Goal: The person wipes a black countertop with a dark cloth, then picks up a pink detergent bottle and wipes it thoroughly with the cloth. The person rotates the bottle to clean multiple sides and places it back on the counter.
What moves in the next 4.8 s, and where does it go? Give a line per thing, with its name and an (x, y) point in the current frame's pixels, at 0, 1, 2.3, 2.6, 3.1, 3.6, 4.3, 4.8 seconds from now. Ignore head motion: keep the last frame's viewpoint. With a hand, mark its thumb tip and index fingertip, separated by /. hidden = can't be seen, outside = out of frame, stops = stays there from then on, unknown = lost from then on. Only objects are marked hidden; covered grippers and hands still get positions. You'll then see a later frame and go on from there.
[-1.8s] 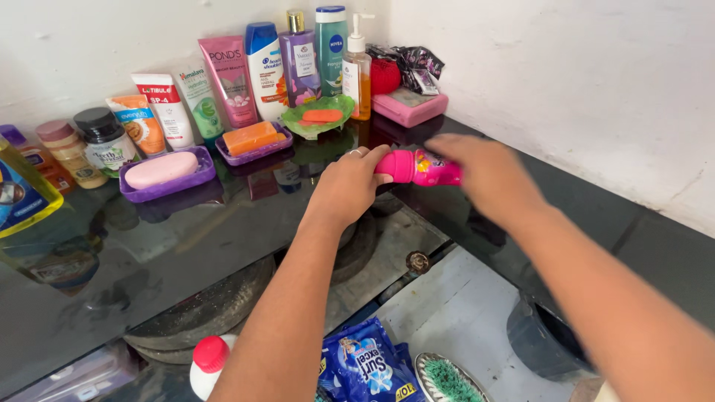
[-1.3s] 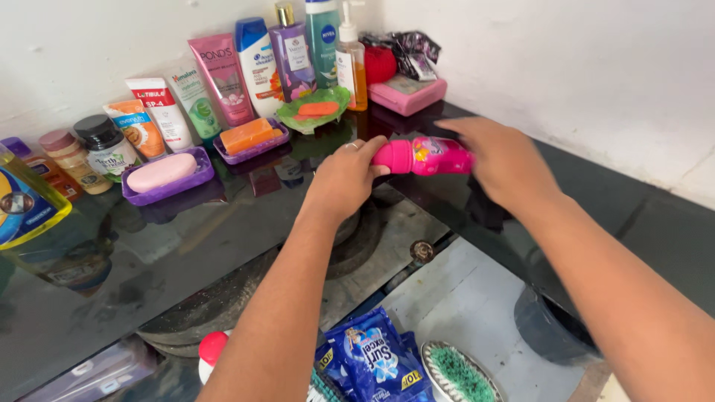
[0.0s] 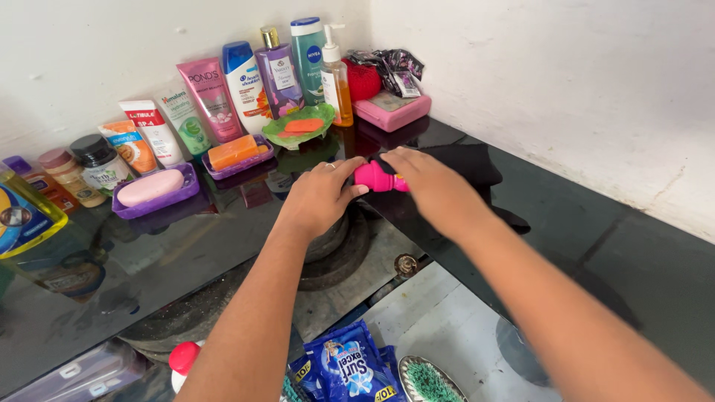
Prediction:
pink detergent bottle: (400, 176) (414, 170) (407, 173) (410, 173) (413, 172) (414, 173) (394, 173) (393, 168)
black cloth: (469, 170) (456, 200) (432, 200) (442, 198) (457, 201) (462, 207) (499, 176) (504, 183)
left hand: (365, 189)/(360, 160) (362, 185)/(359, 158) (360, 186)/(360, 158) (361, 183)/(358, 162) (361, 180)/(358, 158) (357, 178)/(356, 157) stops
right hand: (413, 181)/(388, 157) (462, 141)/(459, 148) (427, 152)/(434, 149) (434, 154)/(438, 152) (477, 146)/(487, 152) (471, 148)/(480, 150) (420, 189)/(415, 169) (432, 189)/(415, 175)

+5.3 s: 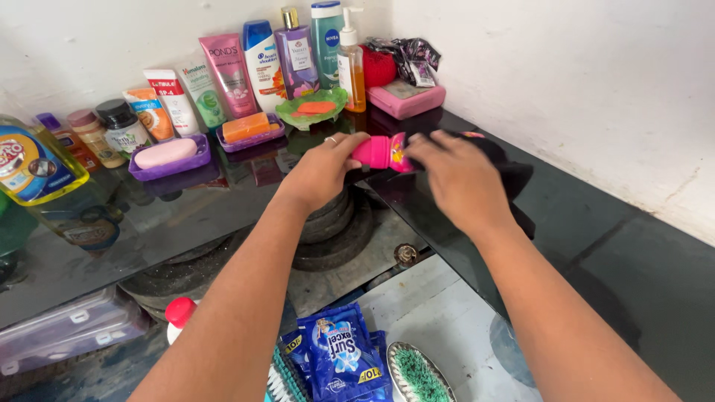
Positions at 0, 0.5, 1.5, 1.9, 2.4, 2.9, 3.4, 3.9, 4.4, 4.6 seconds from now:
pink detergent bottle: (402, 153) (419, 156) (415, 167) (424, 160) (420, 162) (425, 160) (423, 164) (423, 160) (425, 160) (416, 163)
black cloth: (503, 176) (459, 198) (508, 183) (467, 182) (458, 195) (471, 194) (449, 195) (457, 190) (466, 187) (451, 194)
left hand: (356, 163)/(365, 136) (368, 175)/(365, 147) (370, 186)/(362, 154) (369, 185)/(365, 155) (371, 185)/(367, 155) (372, 181)/(367, 154) (379, 183)/(375, 146) (378, 186)/(381, 144) (377, 185)/(381, 145) (378, 183)/(375, 146)
right hand: (436, 166)/(420, 149) (475, 160)/(459, 144) (441, 159)/(424, 145) (499, 139)/(488, 111) (466, 151)/(450, 131) (492, 150)/(474, 129) (462, 156)/(439, 141) (468, 139)/(458, 125) (488, 138)/(490, 127) (442, 155)/(441, 143)

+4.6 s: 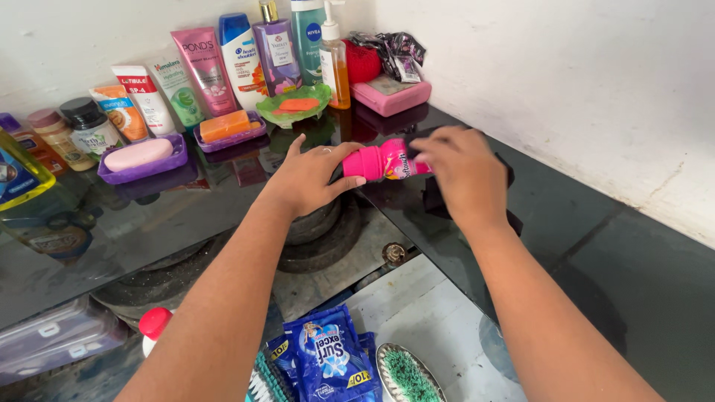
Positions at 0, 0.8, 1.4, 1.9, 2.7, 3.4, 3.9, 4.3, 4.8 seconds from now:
black cloth: (438, 192) (438, 193) (435, 191) (489, 168) (429, 149) (490, 175) (488, 171) (488, 168) (433, 196)
left hand: (363, 183)/(360, 144) (361, 184)/(364, 141) (357, 185)/(371, 137) (360, 183)/(369, 135) (355, 174)/(360, 130) (354, 178)/(364, 132) (350, 178)/(365, 132) (355, 178)/(369, 132) (358, 181)/(357, 150)
right hand: (428, 153)/(427, 140) (444, 145)/(451, 130) (427, 142)/(429, 128) (415, 169)/(393, 138) (451, 163)/(412, 144) (431, 162)/(410, 133) (418, 163)/(401, 143) (425, 161)/(410, 138) (455, 154)/(445, 135)

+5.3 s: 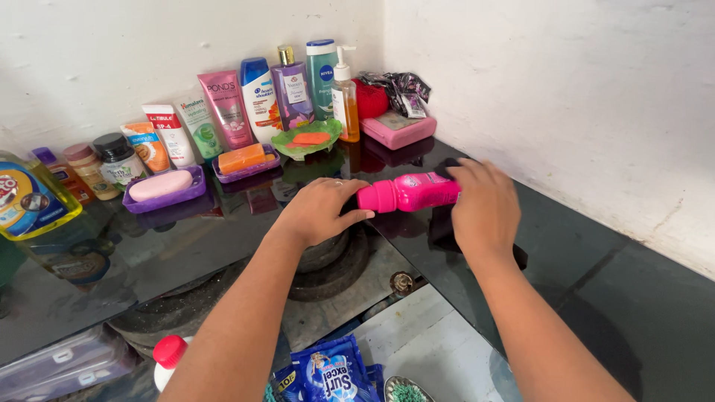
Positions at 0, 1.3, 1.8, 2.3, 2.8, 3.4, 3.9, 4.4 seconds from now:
pink detergent bottle: (416, 192) (387, 194) (390, 193) (401, 188) (412, 188) (406, 188) (412, 190) (423, 182)
black cloth: (445, 226) (496, 206) (497, 207) (421, 180) (439, 220) (434, 220) (498, 214) (509, 212)
right hand: (462, 188)/(446, 167) (393, 218)/(401, 192) (395, 214)/(400, 177) (419, 198)/(419, 191) (431, 182)/(433, 164) (421, 190)/(425, 166) (426, 195)/(415, 169) (448, 184)/(440, 160)

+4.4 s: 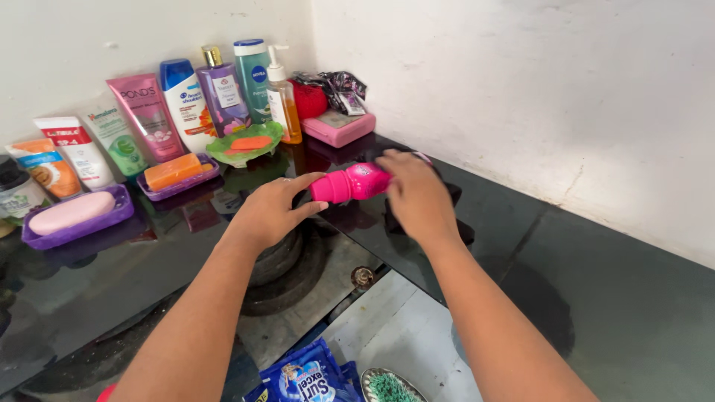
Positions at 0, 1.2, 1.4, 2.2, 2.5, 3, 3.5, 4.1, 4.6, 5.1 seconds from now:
pink detergent bottle: (369, 180) (367, 183) (360, 182) (365, 179) (353, 183) (338, 187) (348, 175) (349, 173) (355, 175) (368, 183)
black cloth: (449, 199) (400, 211) (397, 189) (485, 207) (432, 190) (360, 206) (464, 239) (447, 189) (486, 264) (389, 174)
left hand: (324, 208)/(320, 175) (324, 209)/(317, 180) (323, 209)/(308, 190) (317, 207)/(307, 185) (313, 205)/(308, 178) (311, 209)/(307, 181) (303, 184)/(292, 171) (300, 177)/(291, 168) (304, 186)/(297, 170) (313, 204)/(310, 180)
right hand: (393, 179)/(383, 157) (408, 183)/(417, 150) (395, 194)/(411, 145) (470, 161)/(466, 143) (430, 122)/(434, 118) (360, 219)/(354, 162) (466, 256)/(433, 216) (423, 209)/(421, 191) (456, 245)/(427, 231) (369, 197)/(339, 161)

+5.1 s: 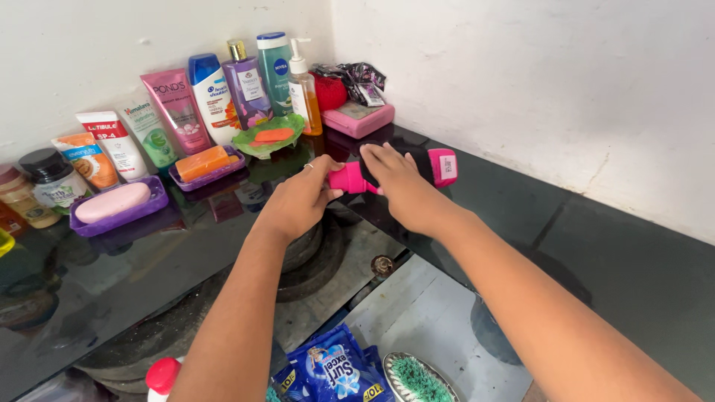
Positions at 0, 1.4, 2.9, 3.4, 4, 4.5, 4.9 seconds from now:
pink detergent bottle: (393, 172) (397, 182) (380, 188) (392, 181) (390, 187) (371, 187) (393, 184)
black cloth: (413, 163) (399, 175) (421, 162) (453, 213) (458, 215) (384, 213) (455, 207)
left hand: (340, 193)/(336, 169) (334, 201)/(335, 170) (347, 209)/(350, 172) (348, 207)/(342, 178) (337, 204)/(336, 170) (344, 207)/(339, 179) (340, 208)/(353, 176)
right hand: (393, 186)/(364, 151) (374, 209)/(354, 177) (382, 187)/(361, 167) (450, 166)/(431, 155) (450, 168)/(438, 166) (383, 192)/(370, 165) (450, 165)/(430, 151)

